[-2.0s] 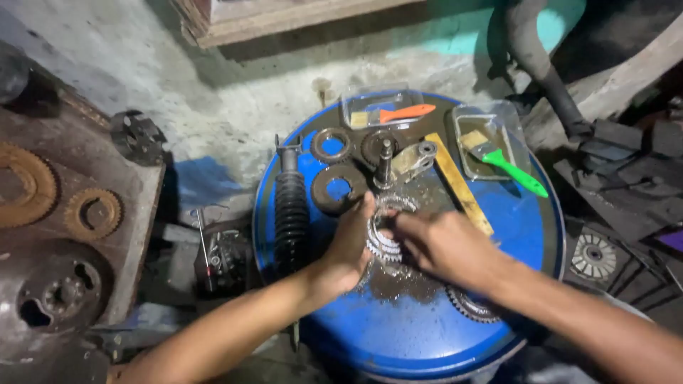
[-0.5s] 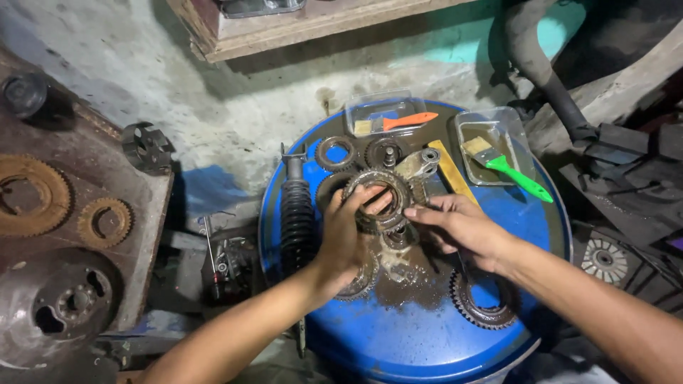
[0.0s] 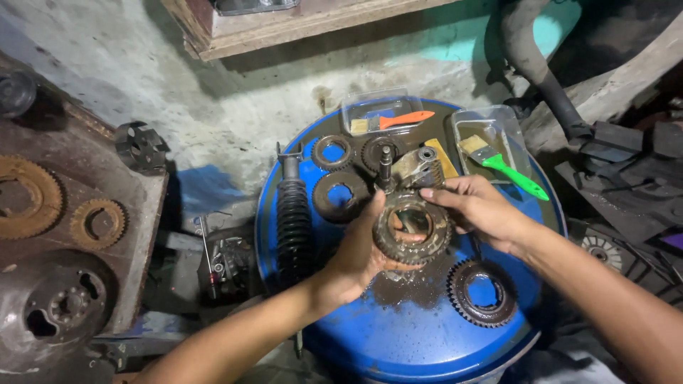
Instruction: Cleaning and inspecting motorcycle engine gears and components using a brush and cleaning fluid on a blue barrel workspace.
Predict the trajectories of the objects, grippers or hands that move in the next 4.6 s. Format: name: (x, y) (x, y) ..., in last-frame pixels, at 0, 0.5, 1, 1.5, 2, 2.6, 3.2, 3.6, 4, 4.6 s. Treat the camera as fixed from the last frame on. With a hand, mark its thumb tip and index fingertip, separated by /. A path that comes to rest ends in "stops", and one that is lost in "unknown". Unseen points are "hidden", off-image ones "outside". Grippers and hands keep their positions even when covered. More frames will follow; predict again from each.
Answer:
small black-handled wire brush: (455, 207) (450, 224) (445, 229) (442, 228) (438, 229) (444, 220) (445, 227) (443, 231) stops
left hand: (384, 181)/(406, 198) (375, 184)/(391, 194) (385, 191)/(399, 199) (384, 188)/(391, 196) (383, 189)/(387, 198) (389, 192)/(396, 201) (387, 197)/(397, 205) (386, 194)/(390, 203) (384, 193)/(392, 202) (382, 192)/(384, 199)
right hand: (421, 194)/(433, 211) (424, 219)/(427, 223) (426, 235)/(433, 237) (422, 234)/(430, 240) (412, 236)/(418, 239) (422, 225)/(427, 228) (424, 235)/(435, 243) (419, 238)/(436, 246) (420, 235)/(426, 240) (417, 237)/(426, 243)

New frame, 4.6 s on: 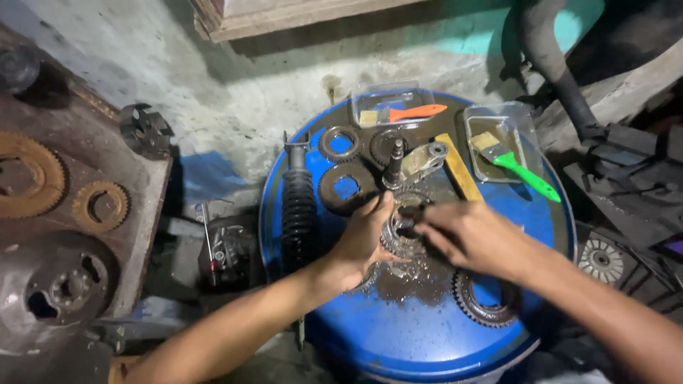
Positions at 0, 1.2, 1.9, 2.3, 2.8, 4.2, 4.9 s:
toothed metal ring gear: (408, 225) (410, 229) (407, 230) (406, 228) (409, 231) (409, 234) (405, 206)
small black-handled wire brush: (446, 229) (452, 222) (444, 223) (441, 235) (445, 234) (444, 237) (475, 216)
left hand: (391, 187)/(391, 195) (392, 191)/(392, 200) (391, 188)/(390, 201) (386, 186)/(384, 197) (390, 190)/(391, 201) (393, 193)/(391, 203) (373, 183)/(388, 178)
right hand: (425, 233)/(433, 240) (426, 227)/(432, 234) (422, 225)/(428, 230) (418, 239)/(422, 244) (418, 237)/(423, 246) (425, 248)/(423, 256) (442, 190)/(440, 200)

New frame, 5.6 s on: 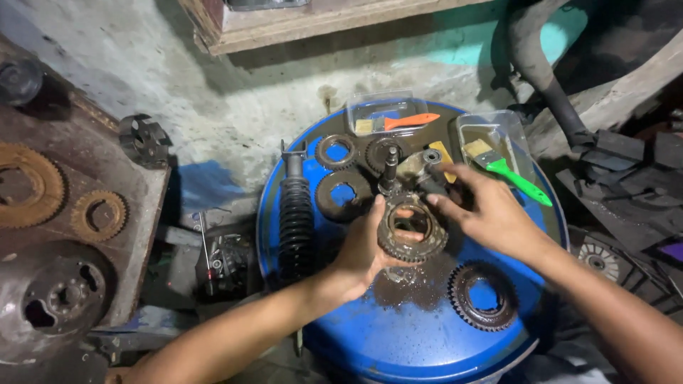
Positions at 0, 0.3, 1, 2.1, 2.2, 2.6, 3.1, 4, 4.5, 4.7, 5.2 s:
small black-handled wire brush: (457, 196) (449, 227) (450, 225) (471, 210) (473, 213) (459, 198) (436, 236) (436, 238) (441, 229) stops
left hand: (383, 195)/(407, 215) (386, 186)/(408, 203) (388, 187)/(415, 205) (383, 197)/(426, 216) (379, 193)/(427, 217) (392, 190)/(414, 205) (382, 191)/(410, 201) (379, 194)/(406, 201) (380, 198)/(406, 206) (385, 195)/(412, 206) (382, 192)/(402, 208)
right hand: (430, 199)/(436, 168) (423, 228)/(426, 224) (422, 225)/(429, 223) (435, 202)/(454, 222) (436, 205)/(450, 222) (436, 200)/(435, 175) (419, 247)/(424, 248) (415, 242)/(422, 246) (419, 235)/(422, 238) (420, 236)/(419, 240) (423, 227)/(426, 233)

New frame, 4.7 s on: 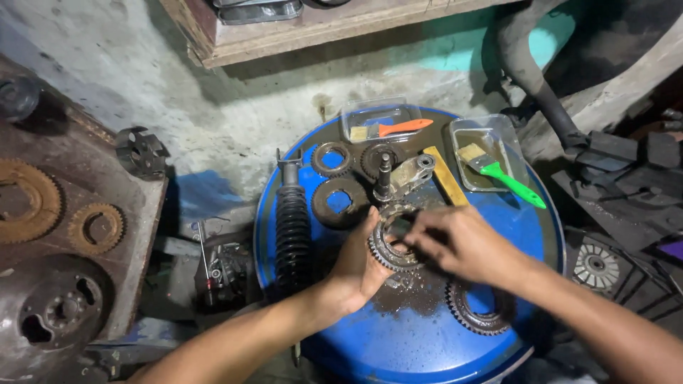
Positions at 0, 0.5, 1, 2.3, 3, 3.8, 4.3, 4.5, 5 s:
toothed metal ring gear: (398, 237) (399, 235) (390, 233) (395, 218) (408, 219) (399, 242) (395, 242) stops
small black-handled wire brush: (435, 235) (436, 232) (426, 241) (468, 191) (464, 209) (451, 232) (432, 245) (437, 228) (430, 245)
left hand: (378, 201)/(406, 211) (375, 198)/(396, 213) (371, 190)/(399, 200) (352, 194)/(385, 199) (355, 196)/(396, 186) (374, 199)/(405, 202) (369, 205)/(401, 206) (372, 200)/(404, 206) (372, 197)/(400, 195)
right hand: (413, 241)/(413, 245) (416, 232)/(420, 238) (399, 239)/(406, 245) (441, 174)/(457, 191) (436, 203)/(457, 216) (422, 232)/(422, 230) (409, 245)/(422, 254) (417, 232)/(427, 239) (409, 246)/(416, 253)

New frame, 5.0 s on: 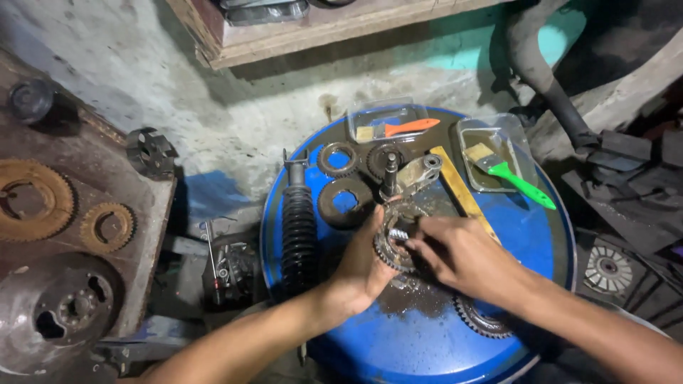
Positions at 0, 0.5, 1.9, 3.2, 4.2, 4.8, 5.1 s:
toothed metal ring gear: (402, 238) (391, 217) (413, 238) (406, 229) (403, 208) (381, 219) (388, 225)
small black-handled wire brush: (437, 245) (453, 242) (449, 234) (447, 227) (455, 205) (424, 252) (438, 231)
left hand: (378, 197)/(406, 195) (360, 196)/(372, 177) (394, 199)/(408, 198) (389, 213)/(386, 199) (382, 189)/(384, 182) (346, 182)/(379, 176) (362, 194)/(389, 185)
right hand: (415, 246)/(422, 254) (421, 217)/(419, 229) (429, 240)/(431, 234) (425, 237)/(427, 236) (422, 205)/(432, 206) (408, 264)/(404, 244) (419, 227)/(427, 229)

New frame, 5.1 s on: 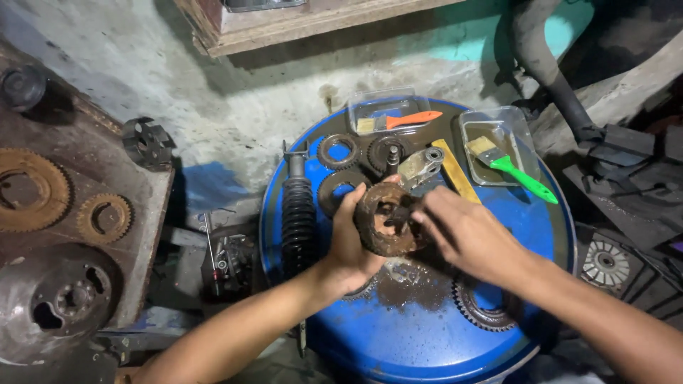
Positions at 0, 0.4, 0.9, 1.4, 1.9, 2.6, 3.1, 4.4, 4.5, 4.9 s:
small black-handled wire brush: (440, 225) (459, 201) (444, 218) (460, 205) (465, 215) (445, 232) (435, 233) (447, 242) (457, 221) (456, 226)
left hand: (364, 187)/(390, 178) (373, 187)/(406, 182) (374, 189)/(408, 184) (380, 191)/(411, 191) (378, 194)/(407, 194) (371, 191)/(389, 186) (362, 179)/(387, 197) (376, 194)/(399, 191) (383, 197)/(409, 197) (382, 187)/(407, 186)
right hand: (421, 220)/(429, 223) (424, 221)/(433, 220) (421, 232)/(425, 232) (434, 227)/(435, 223) (445, 237)/(441, 231) (421, 245)/(407, 236) (406, 246)/(416, 232) (424, 244)/(420, 239) (436, 237)/(432, 228) (439, 245)/(427, 236)

